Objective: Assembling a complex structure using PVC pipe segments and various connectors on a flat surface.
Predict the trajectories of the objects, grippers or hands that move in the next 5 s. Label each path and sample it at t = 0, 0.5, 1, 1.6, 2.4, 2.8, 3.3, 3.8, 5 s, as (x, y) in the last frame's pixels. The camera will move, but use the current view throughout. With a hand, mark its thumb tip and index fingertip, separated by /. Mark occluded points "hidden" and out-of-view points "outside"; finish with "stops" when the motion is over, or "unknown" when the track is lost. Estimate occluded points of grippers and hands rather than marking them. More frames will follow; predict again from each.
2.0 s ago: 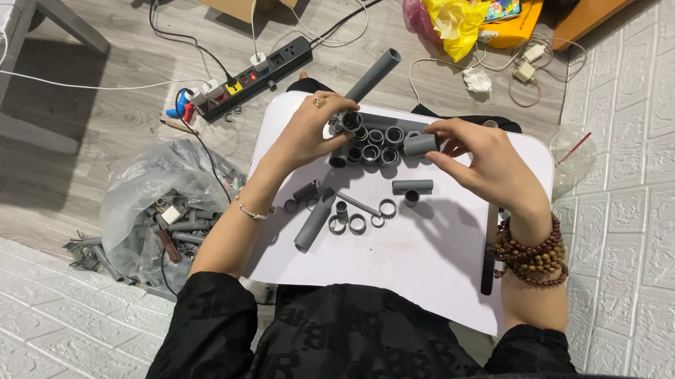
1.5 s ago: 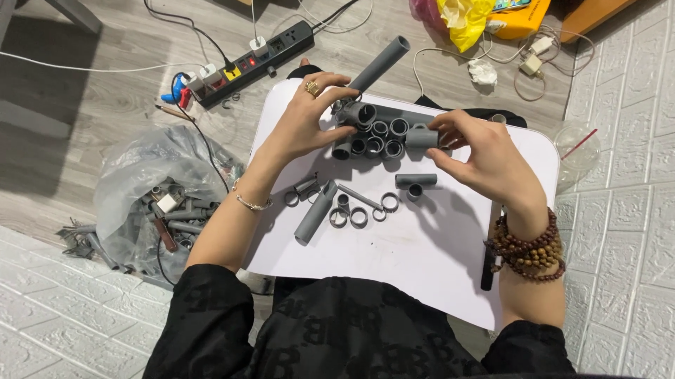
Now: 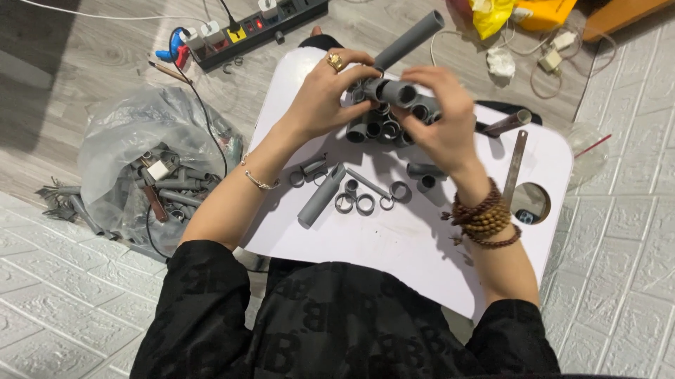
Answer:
short grey PVC pipe piece: (422, 109) (384, 165) (385, 171) stops
wide grey PVC pipe sleeve: (397, 93) (379, 92) stops
medium-length narrow grey PVC pipe: (421, 168) (426, 172) (431, 175) (435, 136) (403, 100) (402, 99) (394, 91) (389, 98) (396, 94)
left hand: (371, 102)/(376, 77) (372, 105)/(377, 77) (373, 104)/(378, 79) (370, 104)/(376, 76) (368, 104)/(378, 77) (368, 104)/(376, 75) (370, 101)/(377, 75) (370, 106)/(378, 81) (365, 100)/(369, 60)
right hand: (392, 107)/(402, 78) (396, 175)/(392, 161) (448, 180)/(450, 155) (434, 144)/(443, 124) (403, 109)/(407, 90) (401, 107)/(401, 87) (406, 110)/(404, 82) (399, 108)/(393, 86) (400, 102)/(397, 78)

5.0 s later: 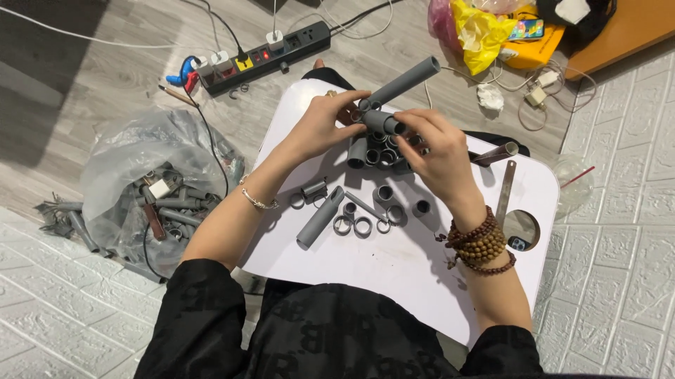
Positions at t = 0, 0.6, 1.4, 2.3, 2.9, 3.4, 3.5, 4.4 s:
wide grey PVC pipe sleeve: (378, 121) (378, 125) (378, 125) (417, 121) (412, 142) (439, 140) (451, 136) (428, 146)
medium-length narrow grey PVC pipe: (393, 125) (391, 128) (391, 126) (379, 122) (384, 123) (412, 119) (425, 112) (396, 126)
left hand: (364, 129)/(369, 93) (361, 121)/(363, 109) (360, 119)/(362, 109) (355, 112)/(356, 105) (357, 131)/(370, 107) (368, 128)/(373, 111) (371, 126)/(374, 109) (332, 128)/(330, 116)
right hand: (398, 133)/(395, 112) (395, 134)/(393, 114) (396, 128)/(386, 103) (439, 118)/(426, 98) (383, 148)/(394, 106) (416, 129)/(418, 114) (427, 121)/(429, 101) (402, 137)/(404, 120)

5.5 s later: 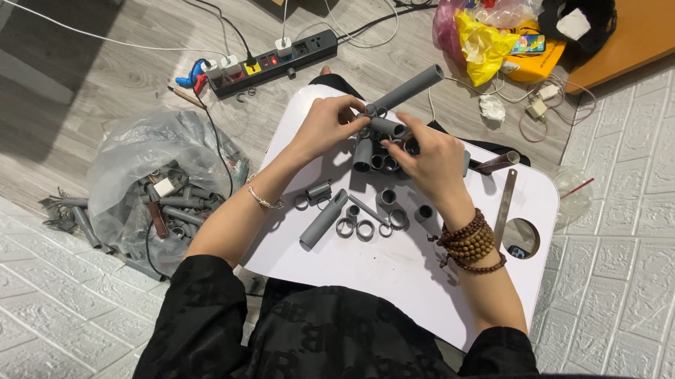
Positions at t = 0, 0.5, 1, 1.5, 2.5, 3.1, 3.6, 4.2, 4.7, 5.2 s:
wide grey PVC pipe sleeve: (411, 145) (434, 137) (395, 130) (382, 128) stops
small grey PVC pipe stub: (423, 213) (423, 213) (423, 213) (423, 213) (423, 213) (423, 213) (423, 213) (409, 220) stops
left hand: (365, 122)/(364, 112) (369, 121)/(363, 110) (366, 122)/(360, 109) (363, 118)/(362, 113) (343, 106)/(335, 110) (343, 131)/(339, 122) (340, 127)/(334, 120) (345, 124)/(338, 118) (344, 121)/(338, 117) (339, 119)/(343, 108)
right hand: (388, 142)/(399, 115) (422, 147)/(424, 119) (392, 148)/(393, 112) (388, 146)/(388, 103) (428, 156)/(425, 125) (431, 177)/(426, 164) (421, 248)/(420, 209) (414, 234)/(417, 218) (410, 231)/(411, 212) (410, 232)/(410, 204)

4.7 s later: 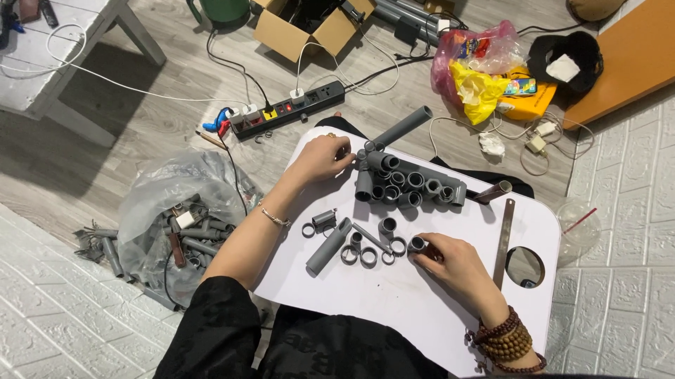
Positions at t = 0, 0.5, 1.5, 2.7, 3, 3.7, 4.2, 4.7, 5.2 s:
small thin grey PVC tube: (355, 240) (355, 240) (355, 240) (355, 240) (355, 240) (355, 240) (355, 240) (394, 224) (394, 225)
left hand: (350, 156)/(346, 154) (347, 155)/(350, 145) (353, 168)/(356, 151) (351, 166)/(359, 149) (353, 167)/(357, 150) (353, 166)/(357, 154) stops
right hand: (415, 257)/(415, 239) (415, 258)/(414, 231) (420, 243)/(419, 235) (446, 224)/(453, 220) (414, 242)/(424, 230) (416, 244)/(419, 216) (380, 260)/(383, 238) (395, 232)/(395, 215) (395, 231)/(393, 217)

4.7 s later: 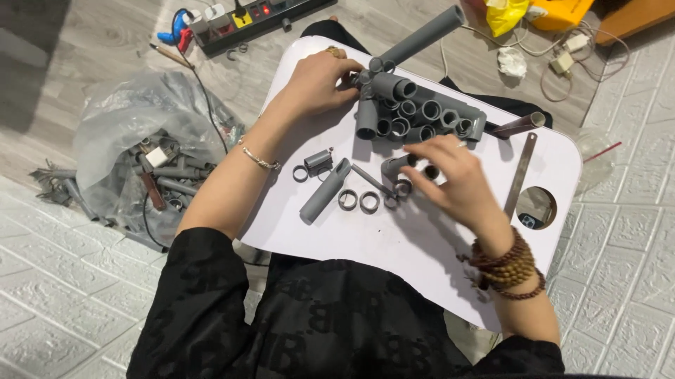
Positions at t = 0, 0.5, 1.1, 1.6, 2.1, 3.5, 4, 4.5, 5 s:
short grey PVC pipe piece: (390, 168) (390, 168) (416, 165) (445, 139) (440, 142) stops
small thin grey PVC tube: (403, 161) (402, 161) (419, 163) (447, 138) stops
right hand: (404, 171)/(405, 150) (403, 169)/(402, 152) (416, 171)/(422, 152) (440, 149)/(452, 142) (441, 188)/(464, 169) (432, 142)/(435, 134) (433, 149)/(442, 141) (448, 154)/(454, 137) (451, 154)/(455, 139)

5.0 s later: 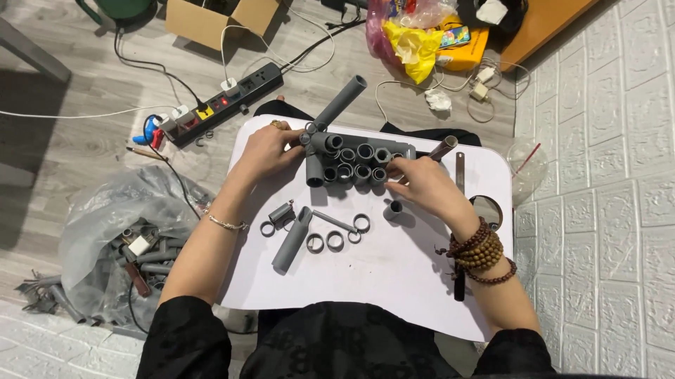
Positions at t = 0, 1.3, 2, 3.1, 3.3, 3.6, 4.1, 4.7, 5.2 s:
right hand: (390, 186)/(391, 173) (402, 187)/(397, 162) (405, 182)/(403, 166) (403, 178)/(399, 158) (404, 180)/(399, 159) (402, 179)/(399, 160) (400, 178)/(398, 161) (400, 176)/(399, 160) (402, 173)/(399, 156)

